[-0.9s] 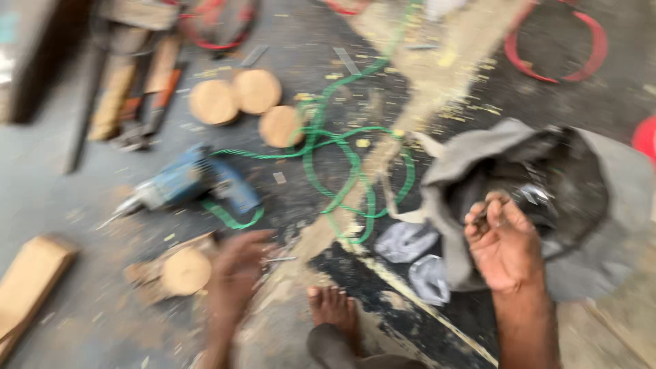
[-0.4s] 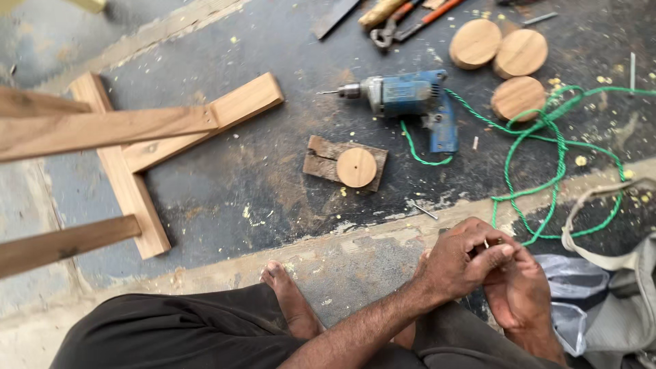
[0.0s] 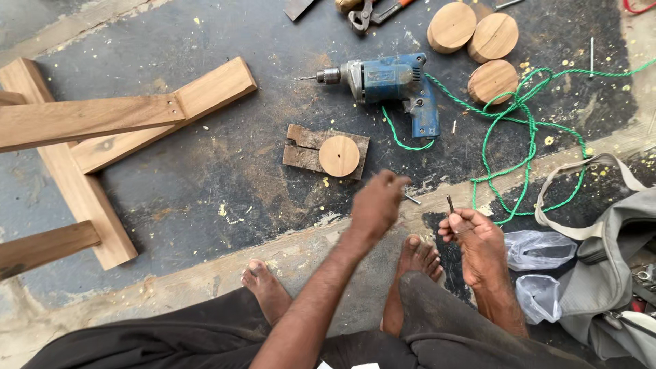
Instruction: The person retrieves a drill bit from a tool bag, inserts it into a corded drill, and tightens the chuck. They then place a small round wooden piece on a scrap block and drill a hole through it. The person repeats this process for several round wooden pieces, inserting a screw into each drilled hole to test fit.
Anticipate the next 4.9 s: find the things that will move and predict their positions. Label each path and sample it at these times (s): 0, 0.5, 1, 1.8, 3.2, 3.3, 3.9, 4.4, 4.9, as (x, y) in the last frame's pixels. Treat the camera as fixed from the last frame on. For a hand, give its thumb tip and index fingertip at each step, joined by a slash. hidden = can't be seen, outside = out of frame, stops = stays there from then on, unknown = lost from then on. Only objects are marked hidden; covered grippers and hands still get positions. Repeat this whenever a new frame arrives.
blue corded drill: (387, 80) (387, 80) (387, 80) (387, 80) (390, 207) (397, 232) (415, 238) (417, 244) (431, 250)
dark drill bit: (450, 205) (454, 203) (456, 200) (460, 202) (496, 246) (496, 246) hidden hidden hidden
silver screw: (411, 198) (436, 189) (440, 185) (434, 188) hidden hidden hidden hidden hidden
left hand: (399, 193)/(406, 184) (437, 193)/(438, 187) (447, 192)/(449, 185) (455, 198)/(456, 191) (382, 155)/(380, 166) (394, 192)/(390, 189) (405, 193)/(419, 198) (413, 188)/(429, 198) (440, 196)/(444, 205)
right hand: (453, 219)/(449, 213) (461, 220)/(455, 198) (465, 220)/(457, 196) (464, 221)/(462, 199) (393, 277)/(404, 250) (456, 265)/(472, 253) (487, 254)/(498, 244) (453, 207)/(444, 203) (469, 173)/(457, 200)

